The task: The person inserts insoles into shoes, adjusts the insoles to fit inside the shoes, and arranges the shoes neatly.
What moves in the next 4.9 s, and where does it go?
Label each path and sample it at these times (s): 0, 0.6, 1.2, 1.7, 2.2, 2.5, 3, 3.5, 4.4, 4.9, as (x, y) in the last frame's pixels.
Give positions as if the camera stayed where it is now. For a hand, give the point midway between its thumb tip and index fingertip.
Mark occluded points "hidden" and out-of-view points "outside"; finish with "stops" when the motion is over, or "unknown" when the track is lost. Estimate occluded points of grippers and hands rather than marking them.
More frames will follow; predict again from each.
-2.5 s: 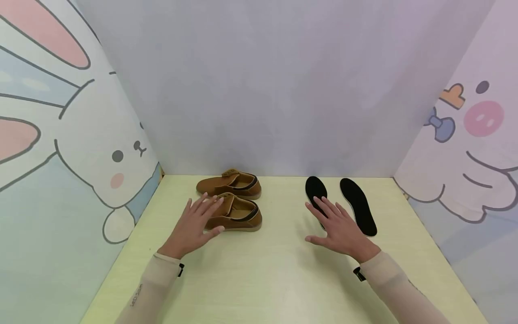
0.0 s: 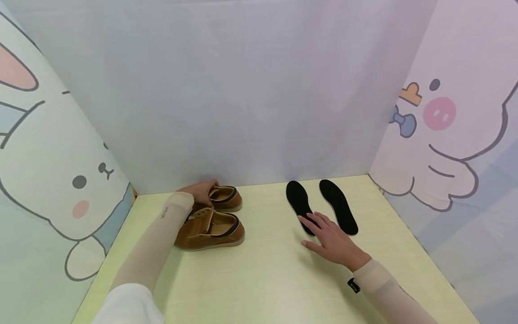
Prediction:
brown leather shoe: (215, 199) (218, 199) (227, 196) (244, 197) (263, 202) (269, 210) (271, 215) (267, 213) (277, 226) (277, 227)
left hand: (215, 200) (219, 199) (231, 195) (250, 195) (269, 201) (275, 210) (281, 211) (274, 217) (278, 223) (266, 211)
right hand: (302, 232) (307, 234) (311, 233) (315, 235) (318, 235) (321, 236) (302, 229) (286, 216) (297, 232) (300, 238)

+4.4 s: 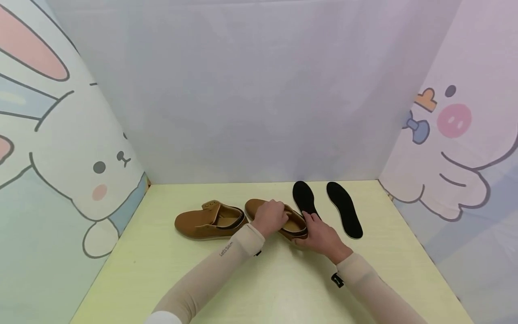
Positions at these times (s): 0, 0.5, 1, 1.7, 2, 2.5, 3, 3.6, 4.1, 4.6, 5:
left hand: (282, 219) (271, 206) (258, 205) (260, 205) (268, 213) (274, 218) (278, 219) (281, 225) stops
right hand: (300, 230) (303, 235) (304, 236) (304, 237) (304, 238) (303, 234) (291, 222) (295, 217) (295, 220) (295, 222) (312, 202)

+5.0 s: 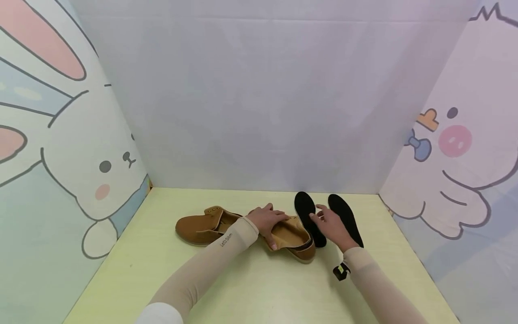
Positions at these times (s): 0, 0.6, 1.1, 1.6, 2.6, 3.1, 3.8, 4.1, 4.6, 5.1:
black insole: (347, 220) (346, 219) (347, 225) (345, 226) (336, 213) (318, 231) (297, 233) (292, 232) (285, 229) (282, 228)
right hand: (315, 212) (350, 223) (356, 227) (352, 234) (342, 221) (329, 236) (307, 234) (301, 232) (292, 233) (288, 234)

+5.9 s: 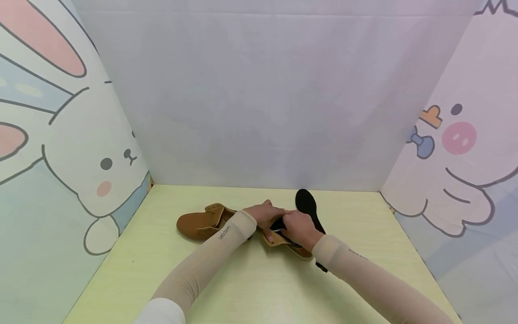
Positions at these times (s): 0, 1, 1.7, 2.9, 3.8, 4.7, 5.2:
right hand: (285, 232) (280, 230) (279, 230) (284, 235) (296, 245) stops

